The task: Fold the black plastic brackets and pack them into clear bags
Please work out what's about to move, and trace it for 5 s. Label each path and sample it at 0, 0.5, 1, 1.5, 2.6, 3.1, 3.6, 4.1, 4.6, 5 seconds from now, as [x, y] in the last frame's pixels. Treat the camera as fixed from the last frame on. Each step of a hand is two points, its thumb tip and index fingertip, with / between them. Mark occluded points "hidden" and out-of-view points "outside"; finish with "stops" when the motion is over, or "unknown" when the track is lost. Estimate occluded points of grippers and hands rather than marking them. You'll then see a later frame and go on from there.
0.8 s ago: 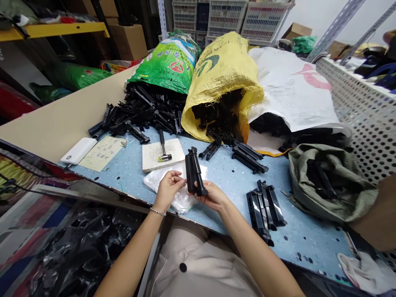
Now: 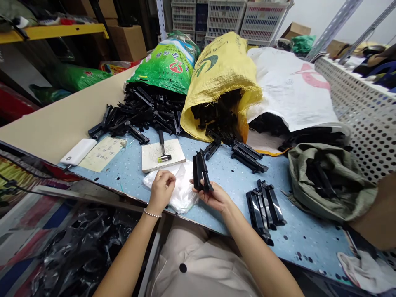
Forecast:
black plastic folding bracket: [202, 172] [213, 177] [192, 185] [143, 232] hidden hidden hidden hidden hidden hidden
black plastic folding bracket: [259, 215] [259, 215] [259, 215] [259, 215] [232, 193] [205, 170] [194, 172] [191, 193] [180, 203] [106, 233]
clear plastic bag: [180, 188] [183, 186] [189, 183] [140, 222] hidden hidden hidden hidden hidden hidden
clear plastic bag: hidden hidden hidden hidden [187, 185] [185, 187] [181, 190] [180, 188] [178, 199] [107, 230]
left hand: [175, 182]/[176, 181] [174, 181]/[181, 170] [186, 211]/[204, 195] [134, 258]/[143, 245] [190, 186]/[178, 186] [189, 185]/[183, 187] [182, 182]/[175, 183] [173, 183]/[180, 169] [178, 231]/[195, 213] [111, 238]/[116, 235]
right hand: [200, 182]/[196, 181] [209, 190]/[205, 191] [196, 199]/[197, 198] [220, 220]/[210, 210] [235, 200]/[229, 197] [204, 180]/[199, 181] [193, 180]/[191, 183] [198, 199]/[194, 205] [192, 223]/[185, 216] [275, 208]/[275, 204]

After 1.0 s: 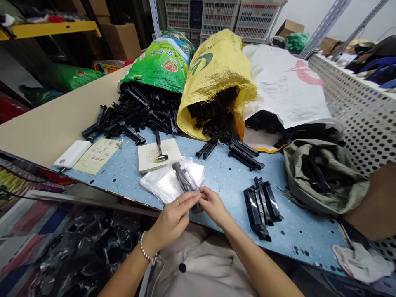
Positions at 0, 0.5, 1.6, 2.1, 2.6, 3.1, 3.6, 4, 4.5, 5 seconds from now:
black plastic folding bracket: [187, 185] [137, 232] hidden hidden hidden hidden hidden hidden hidden hidden
black plastic folding bracket: [256, 212] [256, 212] [229, 191] [201, 169] [190, 171] [188, 193] [175, 204] [103, 236] hidden hidden
black plastic folding bracket: [270, 200] [270, 200] [270, 200] [270, 200] [270, 200] [270, 200] [270, 200] [267, 200] [229, 195] [192, 178]
clear plastic bag: [186, 182] [137, 224] hidden hidden hidden hidden hidden hidden hidden hidden
clear plastic bag: hidden hidden [185, 184] [182, 186] [178, 190] [177, 187] [175, 199] [104, 234] hidden hidden
clear plastic bag: hidden hidden hidden hidden hidden hidden hidden hidden [185, 185] [178, 190]
left hand: [184, 211]/[201, 194] [132, 260]/[142, 247] [187, 185]/[175, 186] [186, 185]/[180, 187] [179, 182]/[172, 183] [170, 183]/[176, 169] [176, 232]/[193, 212] [109, 242]/[113, 238] [190, 187]/[186, 191] [181, 184]/[176, 186]
right hand: [194, 198]/[195, 197] [218, 218]/[208, 209] [233, 197]/[226, 195] [201, 179]/[196, 181] [190, 179]/[188, 182] [195, 198]/[192, 204] [189, 222]/[183, 216] [271, 203]/[272, 199] [233, 203]/[228, 196] [195, 187]/[192, 187]

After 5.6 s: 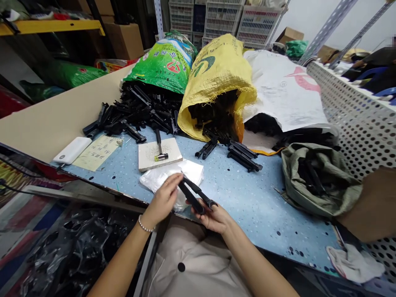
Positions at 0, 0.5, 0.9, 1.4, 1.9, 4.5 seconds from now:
black plastic folding bracket: [195, 195] [121, 234] hidden hidden hidden hidden
black plastic folding bracket: [245, 160] [245, 160] [239, 166] [206, 197] [208, 195] [249, 217]
black plastic folding bracket: [243, 149] [243, 149] [243, 149] [243, 149] [243, 149] [223, 183]
clear plastic bag: [179, 189] [120, 226] hidden hidden hidden hidden
left hand: [178, 192]/[187, 178] [125, 267]/[132, 256] unknown
right hand: [196, 201]/[193, 204] [218, 183]/[213, 175] [247, 172]/[244, 173] [220, 195]/[214, 201] [213, 218]/[211, 214] [221, 203]/[221, 206]

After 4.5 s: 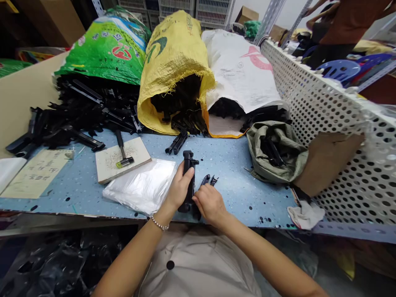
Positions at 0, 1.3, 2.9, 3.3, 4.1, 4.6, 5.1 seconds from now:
black plastic folding bracket: [187, 181] [197, 201] stops
black plastic folding bracket: [177, 143] [193, 171] [195, 158] [198, 159] [194, 183] [191, 199] [191, 199]
black plastic folding bracket: hidden [177, 132] [177, 132] [177, 132] [176, 133] [175, 168] [179, 180]
left hand: [190, 169]/[190, 161] [198, 178]/[189, 161] unknown
right hand: [193, 200]/[194, 201] [201, 162]/[200, 166] [206, 164]/[206, 176] [202, 171]/[203, 183] [183, 143]/[182, 138] [193, 179]/[187, 183] [192, 161]/[190, 170]

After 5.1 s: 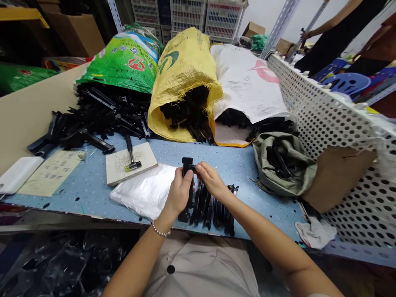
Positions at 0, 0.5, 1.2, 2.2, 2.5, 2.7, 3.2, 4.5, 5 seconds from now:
black plastic folding bracket: [186, 188] [184, 189] [203, 211] stops
black plastic folding bracket: hidden hidden hidden [195, 193] [184, 187] [187, 191] [182, 203] [187, 183] [168, 168]
left hand: [191, 173]/[191, 175] [184, 168]/[187, 177] [200, 190]/[197, 176] [206, 188]/[203, 183] [193, 179]/[190, 173] [194, 181]/[192, 175] [190, 191]/[190, 194] [162, 192]/[154, 194] [161, 192]/[155, 194]
right hand: [199, 169]/[196, 178] [189, 209]/[194, 210] [208, 157]/[207, 149] [204, 168]/[204, 170] [197, 189]/[195, 189] [194, 217]/[194, 207] [222, 197]/[221, 185] [191, 205]/[189, 197] [171, 179]/[167, 182]

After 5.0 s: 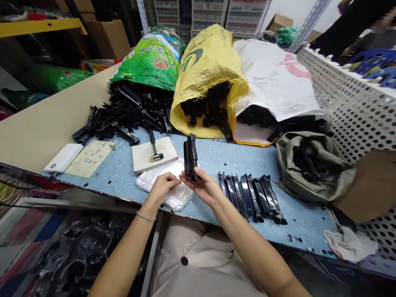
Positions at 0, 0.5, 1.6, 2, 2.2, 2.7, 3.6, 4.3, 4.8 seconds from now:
black plastic folding bracket: [247, 197] [247, 197] [247, 197] [247, 197] [247, 197] [247, 197] [247, 197] [247, 197] [227, 202]
black plastic folding bracket: [231, 193] [231, 193] [224, 196] [221, 194] [219, 189] [191, 173] [204, 173] [168, 204] hidden
black plastic folding bracket: [191, 158] [195, 171] [101, 241] hidden hidden hidden hidden hidden hidden
clear plastic bag: [176, 188] [176, 185] [103, 238] hidden hidden hidden hidden hidden hidden
clear plastic bag: hidden hidden hidden hidden [179, 180] [176, 188] [179, 184] [168, 203] hidden
left hand: [183, 181]/[176, 183] [168, 179]/[177, 169] [104, 242]/[103, 245] [190, 188]/[190, 189] [185, 184]/[179, 188] [182, 182]/[179, 184] [171, 185]/[178, 172] [164, 242]/[173, 229] [120, 233]/[116, 237]
right hand: [195, 169]/[189, 171] [202, 184]/[194, 188] [231, 202]/[230, 191] [226, 201]/[223, 190] [222, 200]/[215, 194] [193, 183]/[192, 182] [205, 186]/[202, 185] [200, 212]/[193, 203] [242, 195]/[233, 191]

